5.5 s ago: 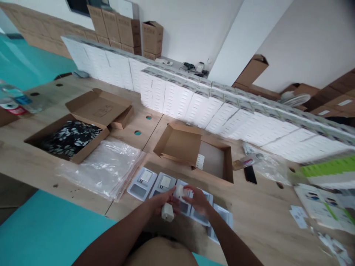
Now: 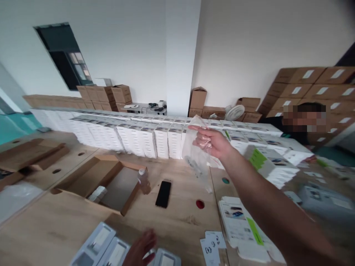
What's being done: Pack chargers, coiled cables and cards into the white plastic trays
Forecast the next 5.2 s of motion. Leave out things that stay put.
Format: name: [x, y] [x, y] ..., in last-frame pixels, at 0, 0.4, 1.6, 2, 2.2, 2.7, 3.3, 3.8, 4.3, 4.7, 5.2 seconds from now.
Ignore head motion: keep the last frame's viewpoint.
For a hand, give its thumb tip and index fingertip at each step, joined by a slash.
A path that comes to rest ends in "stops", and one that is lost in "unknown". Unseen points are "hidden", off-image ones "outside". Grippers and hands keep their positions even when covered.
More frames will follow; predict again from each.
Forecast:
clear plastic bag: [199, 154] [225, 204] [166, 223] [153, 205] [146, 199] outside hidden outside [3, 260] [7, 243] outside
bunch of coiled white cables: [194, 166] [211, 231] [166, 211] [164, 222] [163, 236] [165, 237] [165, 237] [165, 237] [165, 237] [165, 237] hidden
right hand: [198, 131]/[190, 128] [218, 165]/[207, 154] unknown

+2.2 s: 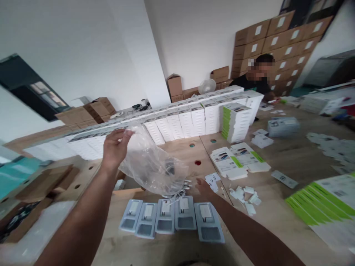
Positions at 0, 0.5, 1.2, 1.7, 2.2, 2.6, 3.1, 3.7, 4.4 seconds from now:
clear plastic bag: [151, 164] [107, 233] outside outside [72, 246] [79, 237] [81, 235] [22, 230] [17, 240]
cardboard box of black cables: [25, 211] [25, 211] [25, 211] [25, 211] [25, 211] [25, 211] [25, 211] [12, 223] [2, 223]
left hand: [132, 132]/[133, 133] [24, 259]/[47, 253] outside outside outside [71, 239]/[72, 225] outside outside outside
right hand: [195, 186]/[194, 179] [149, 214]/[145, 200] outside outside [87, 234]/[104, 217] [92, 223]/[98, 211] outside [7, 246]/[18, 241] outside/[5, 240]

